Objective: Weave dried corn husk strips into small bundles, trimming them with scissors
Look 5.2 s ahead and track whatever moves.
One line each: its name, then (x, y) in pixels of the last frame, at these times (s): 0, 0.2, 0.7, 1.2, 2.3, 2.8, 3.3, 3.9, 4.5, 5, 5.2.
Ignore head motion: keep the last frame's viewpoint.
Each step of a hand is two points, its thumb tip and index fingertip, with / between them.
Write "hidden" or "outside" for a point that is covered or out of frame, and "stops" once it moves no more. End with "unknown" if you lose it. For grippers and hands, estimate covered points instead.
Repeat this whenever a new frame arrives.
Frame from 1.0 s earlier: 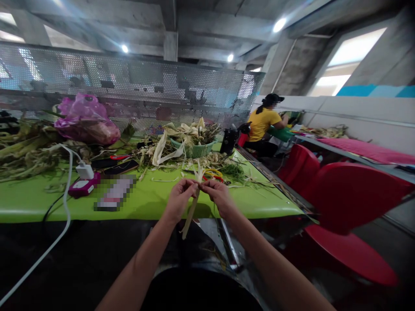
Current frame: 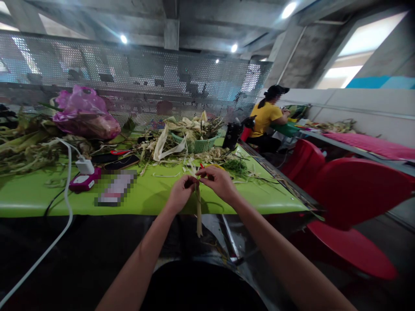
left hand: (198, 184)/(197, 183) (196, 182)/(194, 181) (194, 183)/(192, 180) (191, 182)/(194, 177) (191, 182)/(196, 180) (192, 182)/(197, 180) (192, 181)/(196, 179) (192, 178)/(189, 179) (191, 177)/(188, 179) (190, 176)/(186, 179) (194, 180)/(188, 179)
right hand: (201, 178)/(197, 175) (199, 178)/(199, 180) (199, 183)/(196, 180) (198, 185)/(194, 177) (199, 181)/(197, 178) (200, 180)/(200, 179) (198, 180)/(199, 179) (202, 181)/(204, 180) (197, 182)/(198, 184) (199, 184)/(200, 186) (198, 182)/(199, 182)

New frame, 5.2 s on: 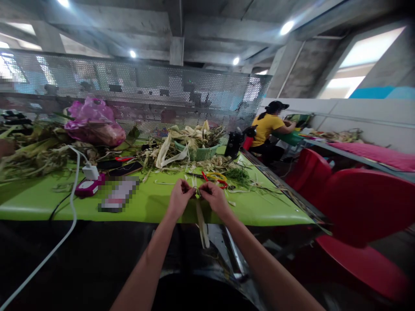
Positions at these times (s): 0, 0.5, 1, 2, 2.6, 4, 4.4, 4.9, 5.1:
left hand: (195, 188)/(189, 187) (195, 193)/(197, 190) (195, 192)/(197, 191) (196, 189)/(194, 189) (193, 192)/(196, 189) (195, 187)/(194, 187) (189, 184)/(188, 186) (191, 184)/(189, 186) (193, 186)/(194, 186)

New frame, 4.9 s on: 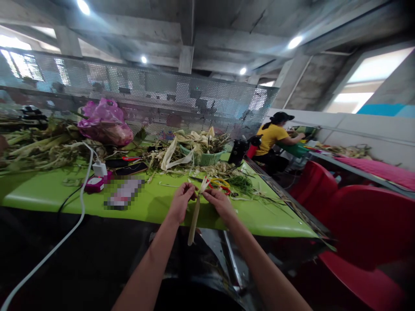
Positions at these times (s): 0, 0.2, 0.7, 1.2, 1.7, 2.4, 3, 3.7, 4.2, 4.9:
pale corn husk bundle: (196, 210) (200, 212) (197, 210) (194, 203) (194, 202) (182, 199) (182, 199) (187, 198) stops
red and yellow scissors: (213, 186) (213, 186) (213, 186) (213, 186) (213, 186) (209, 184) (227, 165) (211, 207) (205, 205) (200, 203)
left hand: (196, 188)/(194, 190) (198, 190)/(198, 190) (206, 196)/(203, 199) (201, 192)/(200, 194) (200, 191)/(198, 193) (186, 185)/(184, 187) stops
right hand: (203, 194)/(202, 195) (205, 190)/(204, 193) (206, 191)/(205, 192) (204, 192)/(203, 191) (204, 194)/(206, 197) (217, 188)/(212, 181) (227, 168)/(225, 159) (212, 209)/(203, 206) (202, 205)/(202, 212) (199, 199)/(194, 205)

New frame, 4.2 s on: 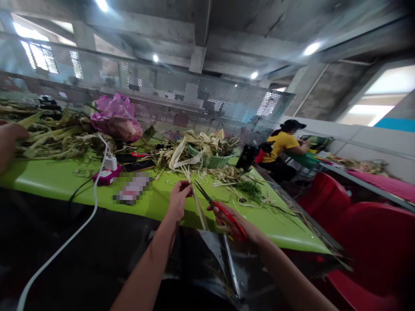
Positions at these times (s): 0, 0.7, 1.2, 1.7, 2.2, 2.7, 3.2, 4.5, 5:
pale corn husk bundle: (196, 199) (196, 197) (196, 197) (198, 187) (211, 188) (213, 182) (202, 181) stops
red and yellow scissors: (219, 209) (212, 206) (221, 189) (220, 193) stops
left hand: (193, 185)/(190, 185) (195, 185)/(191, 185) (194, 185)/(190, 185) (190, 184)/(185, 183) (206, 194)/(207, 199) (205, 196)/(205, 201) (199, 189)/(202, 195) (200, 192)/(198, 198) (200, 193)/(198, 198)
right hand: (214, 209)/(212, 215) (211, 202)/(204, 207) (220, 192)/(219, 185) (212, 194)/(211, 191) (224, 184)/(220, 177) (229, 173)/(227, 171) (227, 178)/(228, 179) (213, 174)/(212, 171) (208, 177)/(213, 182)

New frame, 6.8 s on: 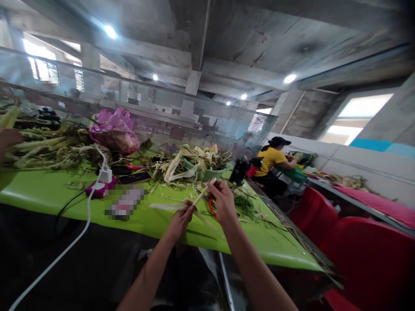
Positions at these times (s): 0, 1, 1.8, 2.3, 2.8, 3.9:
pale corn husk bundle: (195, 202) (195, 201) (192, 202) (191, 201) (187, 204) (189, 207)
left hand: (195, 205)/(195, 211) (194, 205)/(194, 205) (194, 204)/(193, 206) (196, 205)/(194, 208) (184, 200)/(189, 206) unknown
right hand: (209, 183)/(209, 184) (214, 183)/(218, 181) (200, 193)/(200, 195) (194, 200)/(194, 200) (194, 204)/(193, 207) (197, 201)/(195, 205)

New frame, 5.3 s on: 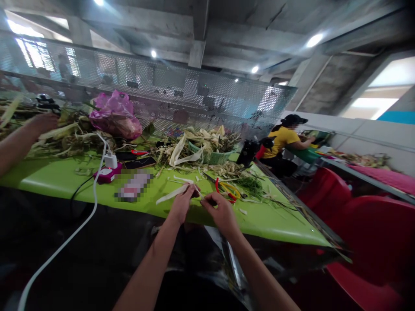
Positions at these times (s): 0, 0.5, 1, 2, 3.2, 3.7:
pale corn husk bundle: (191, 192) (190, 193) (185, 200) (198, 196) (204, 186) (201, 185)
left hand: (194, 185)/(199, 190) (201, 191)/(202, 191) unknown
right hand: (202, 201)/(203, 203) (196, 200)/(192, 188) (195, 201)/(185, 193) (208, 197)/(201, 195) (207, 188)/(206, 189) (207, 190)/(205, 191)

